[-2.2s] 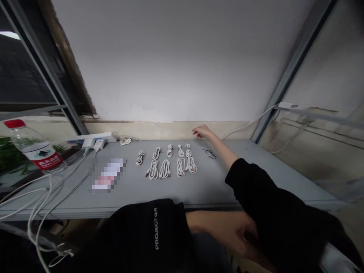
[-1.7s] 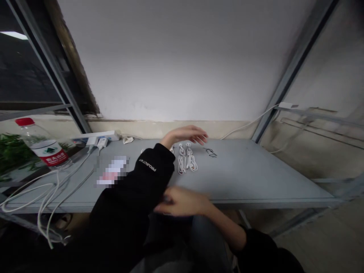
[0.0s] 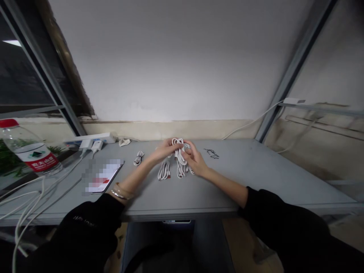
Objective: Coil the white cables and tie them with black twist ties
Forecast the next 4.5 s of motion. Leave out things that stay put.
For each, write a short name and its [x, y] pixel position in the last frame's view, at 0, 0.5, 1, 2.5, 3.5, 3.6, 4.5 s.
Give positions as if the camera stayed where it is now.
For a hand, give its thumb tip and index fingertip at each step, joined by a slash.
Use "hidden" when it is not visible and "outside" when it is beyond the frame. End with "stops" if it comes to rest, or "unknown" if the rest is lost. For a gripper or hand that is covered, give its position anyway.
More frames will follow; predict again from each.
coiled white cable: [179, 151] [185, 155] [189, 154] [177, 153] [174, 147] stops
black twist tie: [210, 152] [210, 152] [210, 152] [208, 152] [203, 150] [202, 150] [197, 145]
left hand: [185, 146]/[184, 146] [188, 144]/[187, 154] [198, 167]/[195, 156] [178, 154]/[176, 154] [176, 147]/[176, 150] [176, 147]/[176, 151] [178, 148]/[178, 153]
right hand: [179, 152]/[180, 142] [180, 162]/[179, 144] [184, 152]/[186, 152] [214, 154]/[211, 153] [207, 152]/[205, 155] [206, 150]/[204, 153] [199, 144]/[198, 146]

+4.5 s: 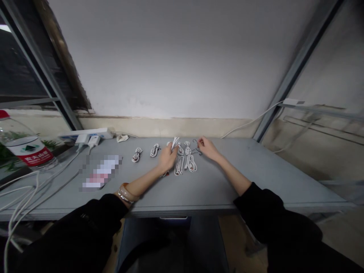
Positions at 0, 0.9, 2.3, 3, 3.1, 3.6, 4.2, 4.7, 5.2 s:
coiled white cable: [174, 145] [183, 151] [182, 149] [177, 145] [177, 145] [180, 146] [184, 148] [181, 145] [183, 147]
black twist tie: [196, 143] [186, 154] hidden hidden hidden hidden hidden [179, 146] [180, 148]
left hand: [177, 146]/[177, 150] [185, 152]/[185, 151] [181, 151]/[178, 137] [176, 146]/[179, 146] [177, 146]/[179, 145] [178, 148]/[179, 145] [184, 150]/[180, 137] [182, 148]/[184, 143] [179, 151]/[184, 143]
right hand: [198, 142]/[197, 144] [184, 146]/[185, 148] [183, 150]/[183, 145] [182, 149]/[181, 144] [181, 149]/[180, 146] [178, 151]/[179, 150] [186, 148]/[185, 150] [183, 148]/[182, 147] [179, 150]/[182, 149]

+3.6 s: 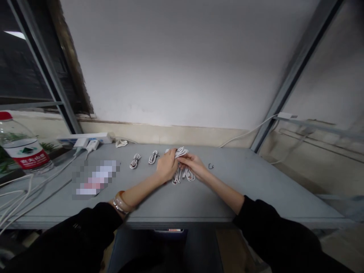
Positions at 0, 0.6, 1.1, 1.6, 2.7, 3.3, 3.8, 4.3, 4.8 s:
black twist tie: hidden hidden [178, 153] [179, 156] hidden hidden [176, 151] [166, 157] [155, 163]
left hand: [177, 156]/[178, 152] [183, 158]/[179, 145] [181, 156]/[183, 151] [178, 159]/[182, 151] [173, 154]/[174, 153] [178, 157]/[182, 150] [178, 149]/[173, 144] [175, 151]/[174, 155] [178, 156]/[175, 158]
right hand: [176, 159]/[178, 158] [184, 156]/[183, 158] [182, 156]/[181, 155] [177, 158]/[181, 157] [172, 149]/[176, 155] [178, 149]/[184, 154] [175, 149]/[181, 154] [176, 153]/[176, 157] [174, 152]/[177, 158]

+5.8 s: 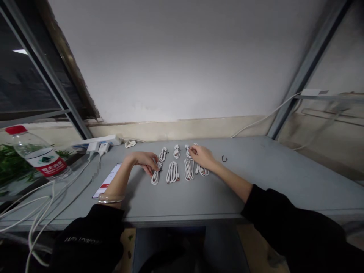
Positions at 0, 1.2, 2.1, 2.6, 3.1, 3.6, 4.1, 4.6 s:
coiled white cable: [172, 172] [174, 173] [168, 151] [175, 153] [169, 152] [177, 152] [179, 152] hidden
black twist tie: [206, 153] [206, 153] [206, 153] [206, 153] [207, 152] [206, 153] [200, 133] [182, 154]
left hand: [159, 172]/[159, 165] [180, 163]/[175, 161] [173, 147]/[168, 140] [190, 150]/[187, 147] [179, 143]/[178, 157] [184, 153]/[182, 156] [185, 153]/[184, 156] unknown
right hand: [190, 150]/[190, 155] [190, 150]/[190, 154] [177, 168]/[175, 162] [178, 162]/[169, 157] [206, 145]/[204, 146] [211, 154]/[211, 157] [201, 134]/[200, 133] [184, 154]/[181, 152]

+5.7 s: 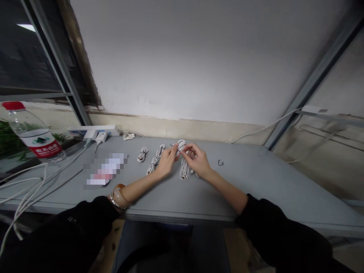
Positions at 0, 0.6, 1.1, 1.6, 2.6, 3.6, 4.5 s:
left hand: [179, 142]/[176, 158] [180, 141]/[178, 155] [179, 145]/[172, 160] [184, 150]/[186, 148] [181, 153]/[185, 146] [181, 152]/[185, 144] [181, 152]/[186, 143]
right hand: [181, 152]/[184, 151] [179, 152]/[182, 144] [177, 153]/[178, 153] [183, 146]/[185, 150] [181, 147]/[183, 155] [181, 146]/[184, 152] [183, 145]/[185, 150]

